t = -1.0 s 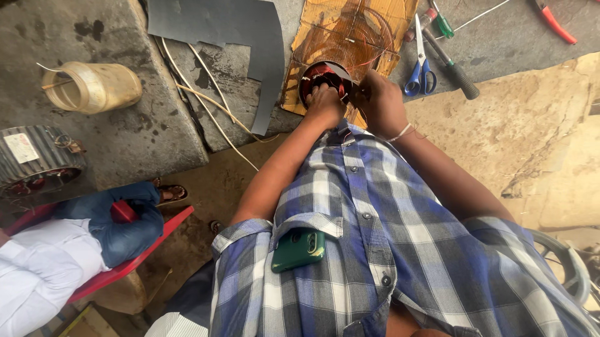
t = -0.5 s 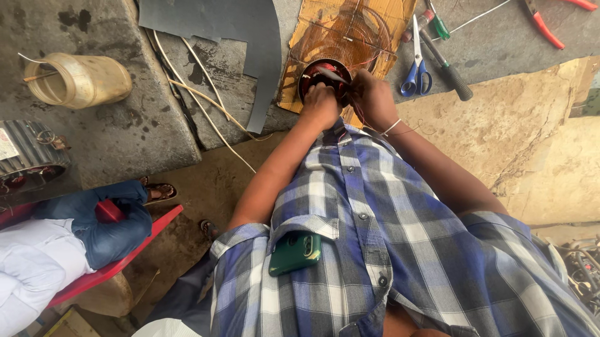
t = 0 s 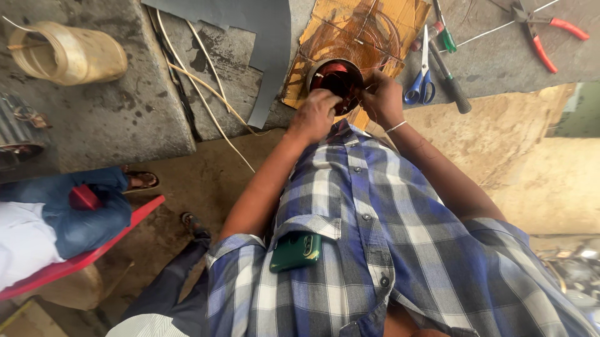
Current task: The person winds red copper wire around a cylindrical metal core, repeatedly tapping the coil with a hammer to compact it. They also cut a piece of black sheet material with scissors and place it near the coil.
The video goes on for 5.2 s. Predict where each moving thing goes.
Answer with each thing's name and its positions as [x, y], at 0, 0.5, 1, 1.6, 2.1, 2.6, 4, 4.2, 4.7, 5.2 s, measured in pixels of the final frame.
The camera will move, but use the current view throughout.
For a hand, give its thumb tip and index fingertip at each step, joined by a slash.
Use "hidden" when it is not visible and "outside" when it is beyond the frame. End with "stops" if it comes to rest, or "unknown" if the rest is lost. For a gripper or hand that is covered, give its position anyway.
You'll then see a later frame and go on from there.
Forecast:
small strip of black insulation sheet: [362, 88] [358, 62] [357, 65] [346, 67] [337, 64] [326, 63] [333, 62] [343, 62] hidden hidden
left hand: [332, 108]/[337, 97] [336, 75]/[340, 33] [335, 84]/[335, 81] [332, 76]/[336, 62] [329, 80]/[329, 65] [310, 75]/[313, 60] [322, 60]/[335, 57] [335, 64]/[344, 61] [349, 68]/[353, 69] [357, 75]/[370, 71]
right hand: [357, 90]/[365, 89] [362, 73]/[370, 74] [365, 77]/[371, 76] [361, 75]/[363, 74] [351, 72]/[351, 70] [345, 65]/[346, 64] [341, 68]/[342, 68] [345, 72]/[346, 69] [353, 79]/[357, 82] [362, 90]/[363, 89]

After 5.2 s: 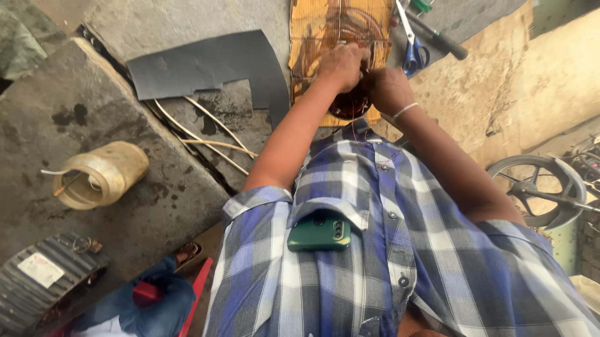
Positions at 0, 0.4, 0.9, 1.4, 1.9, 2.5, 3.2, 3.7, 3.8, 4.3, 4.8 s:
cylindrical metal stator with red copper windings: [348, 92] [348, 94] [350, 95] [346, 92] [338, 92] [335, 92] [338, 90] [340, 89] [345, 86] stops
left hand: [354, 72]/[364, 63] [367, 78]/[365, 82] [367, 81]/[365, 85] [330, 64]/[337, 61] [321, 80]/[326, 72] [317, 77]/[319, 70] [326, 84]/[314, 65] [331, 85]/[321, 79] [345, 87]/[321, 72] [354, 71]/[323, 67] [346, 73]/[323, 63]
right hand: [365, 83]/[365, 82] [372, 97]/[366, 96] [370, 101]/[366, 98] [376, 71]/[373, 67] [335, 74]/[334, 71] [333, 75]/[328, 77] [334, 79]/[317, 54] [334, 74]/[328, 65] [336, 75]/[332, 65] [350, 78]/[341, 62] [347, 75]/[341, 64]

